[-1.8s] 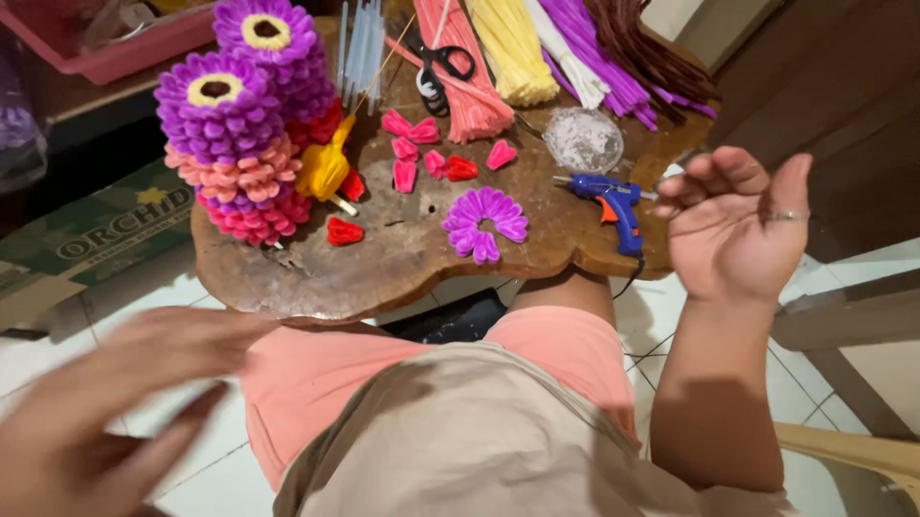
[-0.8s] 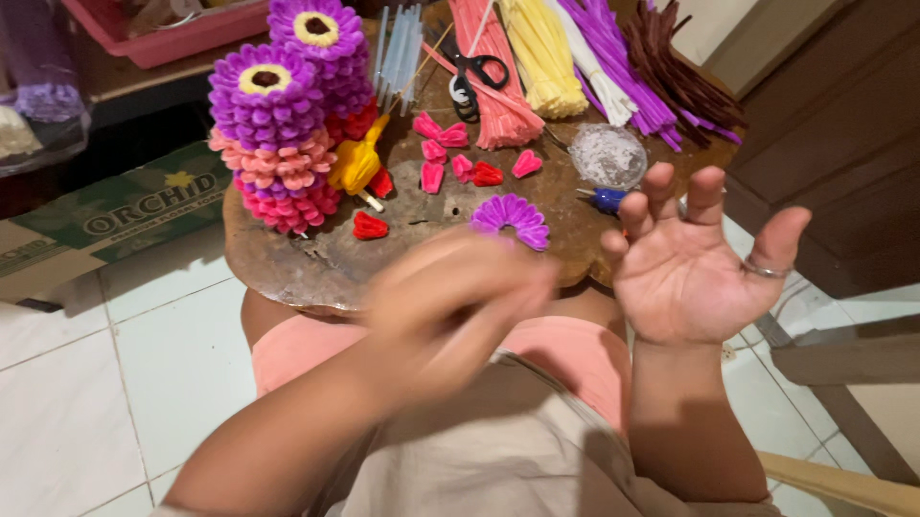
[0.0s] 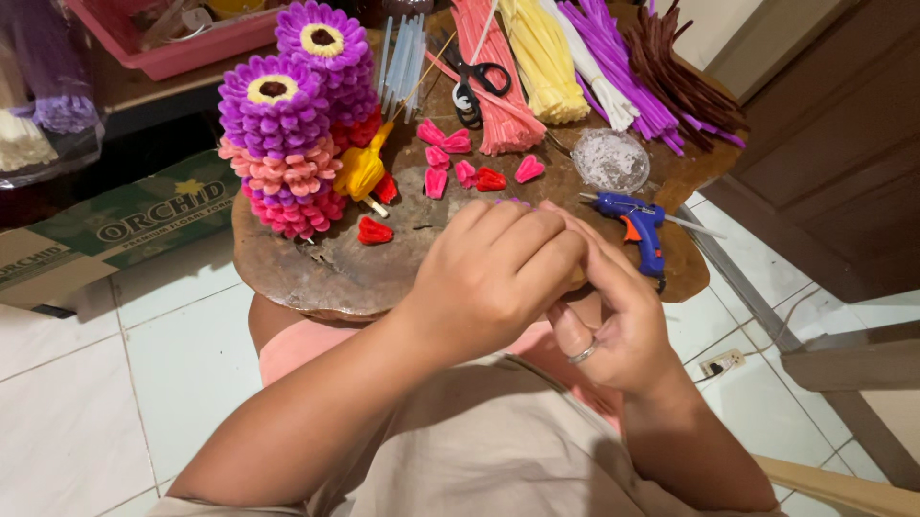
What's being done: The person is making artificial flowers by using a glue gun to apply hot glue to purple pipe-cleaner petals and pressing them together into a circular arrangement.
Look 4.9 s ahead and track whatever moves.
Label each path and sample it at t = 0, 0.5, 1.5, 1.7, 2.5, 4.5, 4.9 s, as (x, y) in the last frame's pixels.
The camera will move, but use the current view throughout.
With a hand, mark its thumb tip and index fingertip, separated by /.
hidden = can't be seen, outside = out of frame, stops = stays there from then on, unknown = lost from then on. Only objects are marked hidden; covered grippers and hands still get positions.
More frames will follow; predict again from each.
purple pipe-cleaner petal ring: (513, 224) (513, 224) (513, 224) (513, 224) (520, 217) (427, 124) (520, 154)
left hand: (576, 255)/(571, 241) (566, 269)/(575, 260) (447, 295)/(455, 290) (435, 284)/(448, 271) (508, 225)/(510, 206) (391, 146)/(366, 117) (489, 164)/(468, 132)
right hand: (555, 299)/(558, 220) (576, 288)/(581, 252) (802, 399)/(812, 414) (672, 284)/(645, 248) (594, 243)/(582, 228) unknown

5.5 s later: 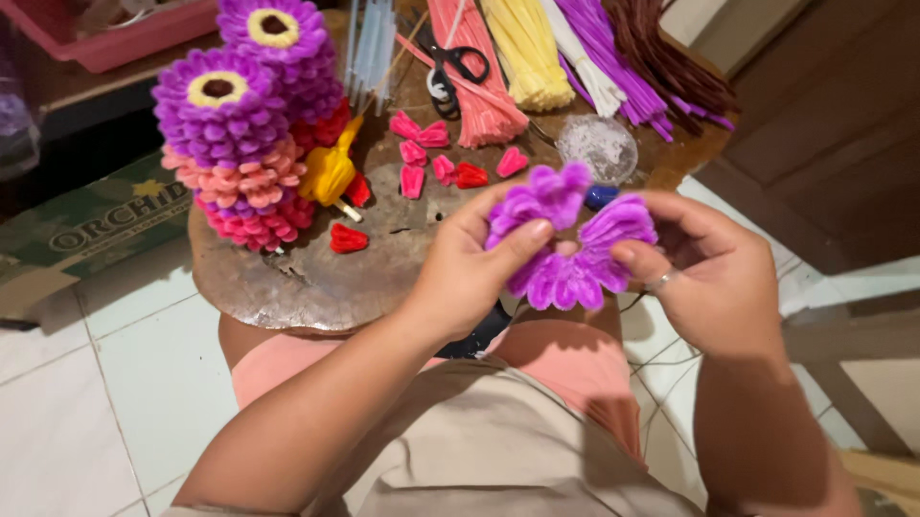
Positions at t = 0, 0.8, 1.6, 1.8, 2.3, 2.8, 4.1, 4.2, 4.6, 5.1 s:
purple pipe-cleaner petal ring: (569, 241) (480, 238) (506, 263) (503, 251) (504, 273) (519, 275) (523, 297) stops
blue hot glue gun: (602, 197) (602, 197) (602, 197) (602, 197) (623, 212) (738, 192) (701, 283) (704, 280) (714, 266) (708, 271)
left hand: (545, 231)/(542, 189) (443, 221)/(442, 209) (479, 247)/(479, 217) (478, 242)/(480, 211) (478, 249)/(479, 218) (485, 244)/(494, 212) (491, 241)/(496, 231) (491, 243)/(497, 232) (493, 248)/(501, 234) (492, 240)/(501, 232)
right hand: (622, 260)/(628, 207) (775, 241)/(772, 241) (903, 307)/(902, 313) outside (620, 246)/(643, 242) (709, 252)/(708, 219) (664, 320)/(698, 258) (668, 317)/(702, 256) (672, 305)/(700, 254) (673, 313)/(709, 247)

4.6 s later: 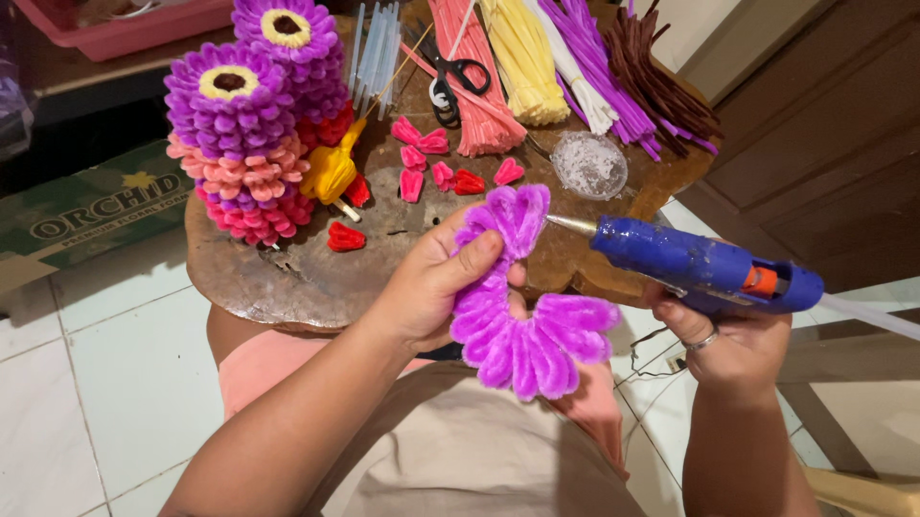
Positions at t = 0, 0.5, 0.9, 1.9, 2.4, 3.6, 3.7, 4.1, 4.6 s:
purple pipe-cleaner petal ring: (525, 296) (527, 290) (525, 284) (496, 275) (538, 268) (565, 283) stops
blue hot glue gun: (703, 269) (698, 275) (686, 284) (614, 219) stops
left hand: (496, 245)/(503, 233) (496, 237)/(504, 231) (491, 230)/(497, 229) (466, 229)/(474, 215) (511, 253)/(502, 207) (554, 274)/(553, 260) stops
right hand: (662, 307)/(688, 260) (662, 315)/(697, 254) (653, 326)/(684, 262) (623, 235)/(634, 231) (629, 278)/(615, 254) (600, 282)/(608, 246) stops

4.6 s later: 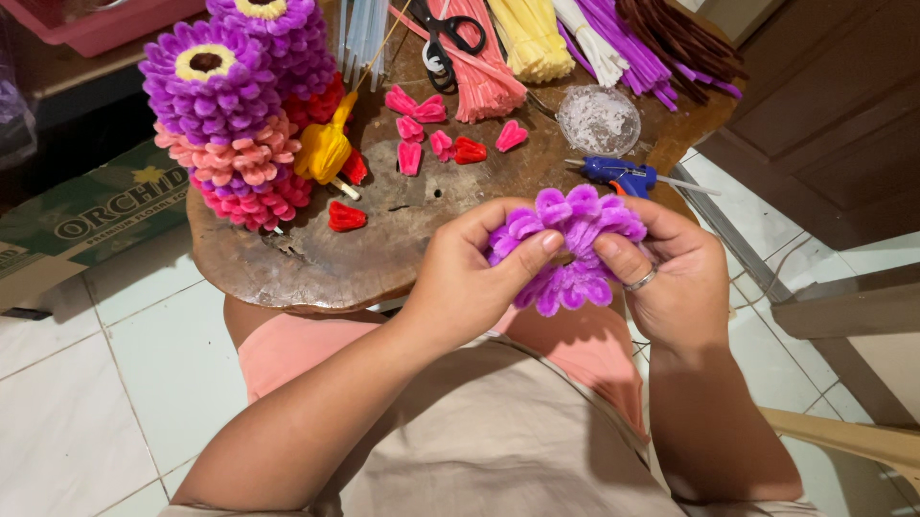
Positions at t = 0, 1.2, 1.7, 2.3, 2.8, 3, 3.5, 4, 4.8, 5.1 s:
purple pipe-cleaner petal ring: (566, 250) (573, 254) (573, 254) (564, 268) (562, 261) (565, 259) (566, 265) (579, 256) (548, 273) (552, 239)
left hand: (557, 240)/(556, 220) (569, 256)/(559, 243) (567, 259)/(556, 248) (561, 276)/(552, 265) (558, 278)/(548, 222) (559, 283)/(542, 205) (564, 283)/(548, 204) (558, 262)/(554, 225) (542, 265)/(537, 246) (547, 237)/(538, 194)
right hand: (600, 244)/(607, 203) (593, 250)/(609, 219) (585, 250)/(602, 221) (563, 265)/(579, 238) (557, 269)/(566, 234) (569, 262)/(575, 244) (570, 262)/(561, 247) (596, 238)/(589, 231) (553, 247)/(554, 249) (568, 215)/(573, 186)

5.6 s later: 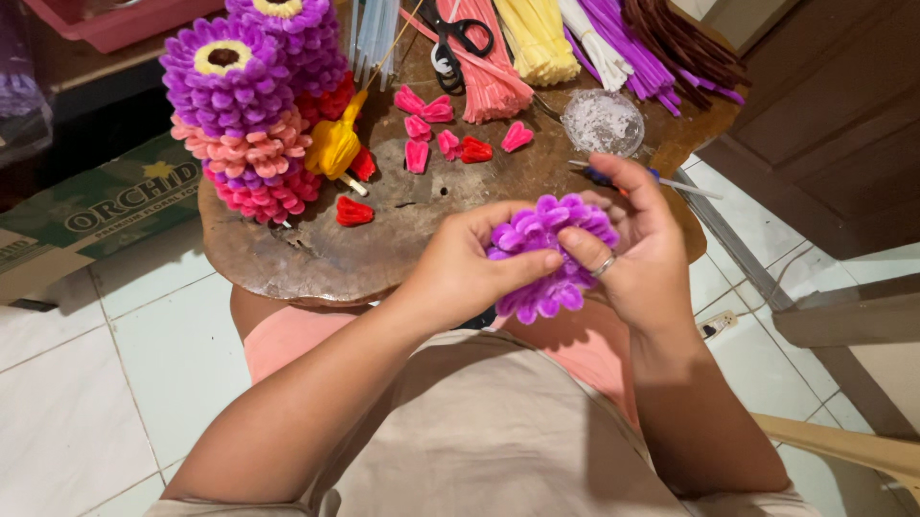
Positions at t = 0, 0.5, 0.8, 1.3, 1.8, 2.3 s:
purple pipe-cleaner petal ring: (552, 257) (547, 257) (547, 259) (550, 274) (562, 280) (557, 256)
left hand: (556, 260)/(553, 223) (548, 255)/(545, 226) (542, 257)/(542, 229) (537, 291)/(537, 254) (558, 297)/(557, 234) (542, 245)/(547, 205)
right hand: (559, 239)/(593, 168) (559, 234)/(607, 168) (572, 230)/(613, 180) (704, 218)/(694, 229) (569, 295)/(576, 260) (574, 238)/(588, 204)

